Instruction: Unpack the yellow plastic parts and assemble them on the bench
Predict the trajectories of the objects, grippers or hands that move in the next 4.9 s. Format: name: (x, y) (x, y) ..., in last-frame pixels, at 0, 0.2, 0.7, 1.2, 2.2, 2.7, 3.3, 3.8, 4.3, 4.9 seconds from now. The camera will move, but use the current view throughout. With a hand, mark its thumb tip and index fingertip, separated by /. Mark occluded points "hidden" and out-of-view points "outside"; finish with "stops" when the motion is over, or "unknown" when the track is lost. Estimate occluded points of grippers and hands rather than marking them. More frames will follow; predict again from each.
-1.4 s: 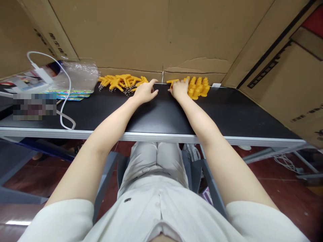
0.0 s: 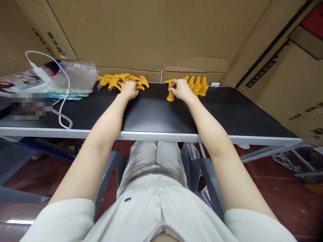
yellow plastic corkscrew sleeve: (171, 96) (170, 96) (169, 96) (169, 96) (165, 92) (165, 91) (165, 90) (164, 88) (165, 88) (165, 86)
yellow T-handle corkscrew: hidden hidden (135, 79) (138, 78) (145, 77) (150, 91) (151, 89) (150, 87) stops
right hand: (170, 89)/(168, 90) (169, 90)/(167, 90) (168, 92)/(167, 90) (167, 93)/(167, 91) (165, 97)/(163, 93) (166, 95)/(164, 91) (165, 95)/(162, 89) (165, 95)/(166, 88) (164, 92)/(166, 87) (165, 75)/(168, 88)

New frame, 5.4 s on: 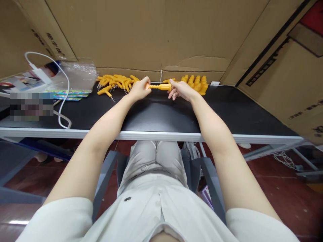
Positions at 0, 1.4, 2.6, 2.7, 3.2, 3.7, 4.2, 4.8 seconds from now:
right hand: (163, 76)/(168, 89) (161, 90)/(168, 87) (162, 90)/(162, 81) (163, 90)/(162, 82) (162, 90)/(162, 85) (161, 91)/(163, 87) (162, 90)/(163, 83) (162, 89)/(163, 86)

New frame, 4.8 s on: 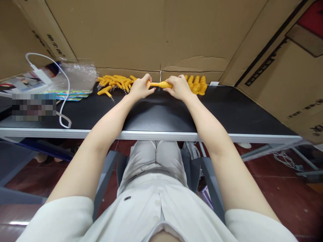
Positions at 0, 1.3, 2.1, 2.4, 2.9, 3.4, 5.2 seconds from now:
yellow T-handle corkscrew: (151, 84) (151, 84) (151, 85) (152, 85) (152, 84) (151, 84) (162, 81)
left hand: (152, 90)/(152, 83) (152, 90)/(152, 83) (152, 90)/(153, 84) (152, 90)/(153, 84) (153, 89)/(154, 80) (154, 88)/(154, 81) (148, 90)/(150, 92)
right hand: (162, 89)/(162, 86) (162, 90)/(162, 87) (161, 92)/(162, 88) (161, 92)/(162, 89) (161, 92)/(163, 90) (160, 81)/(164, 81) unknown

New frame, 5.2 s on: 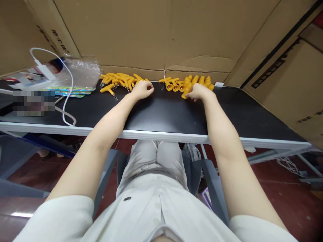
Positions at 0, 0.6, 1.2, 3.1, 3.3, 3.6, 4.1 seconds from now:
yellow plastic corkscrew sleeve: hidden (176, 92) (176, 91) (170, 87) (170, 85) stops
yellow T-handle corkscrew: (108, 89) hidden hidden (154, 83) stops
left hand: (151, 90)/(153, 91) (118, 84)/(109, 82) (121, 82)/(115, 78) (155, 85)/(157, 76) (154, 86)/(155, 76) (154, 90)/(157, 82) (153, 89)/(155, 82)

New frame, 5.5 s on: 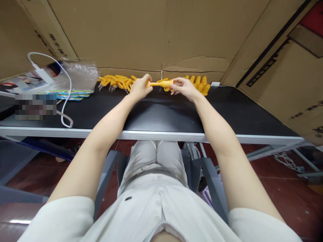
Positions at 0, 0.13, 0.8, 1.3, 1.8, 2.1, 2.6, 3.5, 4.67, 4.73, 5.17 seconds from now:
yellow T-handle corkscrew: (151, 84) (152, 85) (151, 84) (151, 84) (150, 84) (150, 84) (152, 85) (151, 85) (155, 74) (156, 77) (157, 80)
left hand: (149, 88)/(153, 81) (150, 89)/(154, 80) (149, 89)/(152, 82) (150, 89)/(152, 82) (151, 89)/(151, 83) (151, 89)/(151, 83) (152, 89)/(151, 85) (152, 90)/(151, 85) (145, 88)/(148, 77) (145, 88)/(148, 78) (146, 89)/(148, 81)
right hand: (164, 81)/(169, 83) (166, 74)/(169, 87) (165, 77)/(169, 85) (168, 73)/(167, 83) (164, 84)/(166, 80) (165, 81)/(167, 82) (166, 73)/(170, 87) (166, 77)/(169, 85) (161, 83)/(156, 74) (162, 86)/(155, 78) (161, 89)/(160, 79)

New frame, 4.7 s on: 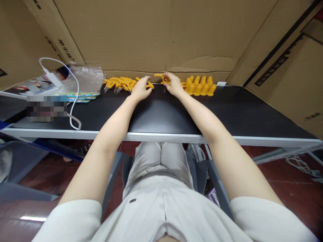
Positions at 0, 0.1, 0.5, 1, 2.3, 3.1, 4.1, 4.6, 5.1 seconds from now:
yellow plastic corkscrew sleeve: (167, 80) (165, 83) (165, 86) stops
yellow T-handle corkscrew: (159, 75) (161, 78) (162, 82) (162, 81) (162, 81) (162, 81) (162, 81) hidden hidden
yellow plastic corkscrew sleeve: (191, 89) (191, 89) (191, 89) hidden (181, 95) (181, 95) (176, 93) (177, 89) (175, 89)
yellow T-handle corkscrew: hidden hidden hidden hidden (144, 76) (132, 69) (138, 74) (148, 79) (153, 84)
left hand: (150, 89)/(152, 78) (150, 89)/(152, 79) (150, 90)/(152, 83) (140, 89)/(140, 83) (143, 94)/(147, 85) (140, 63)/(134, 74) (144, 70)/(140, 76) (152, 77)/(150, 79) (155, 81)/(155, 83)

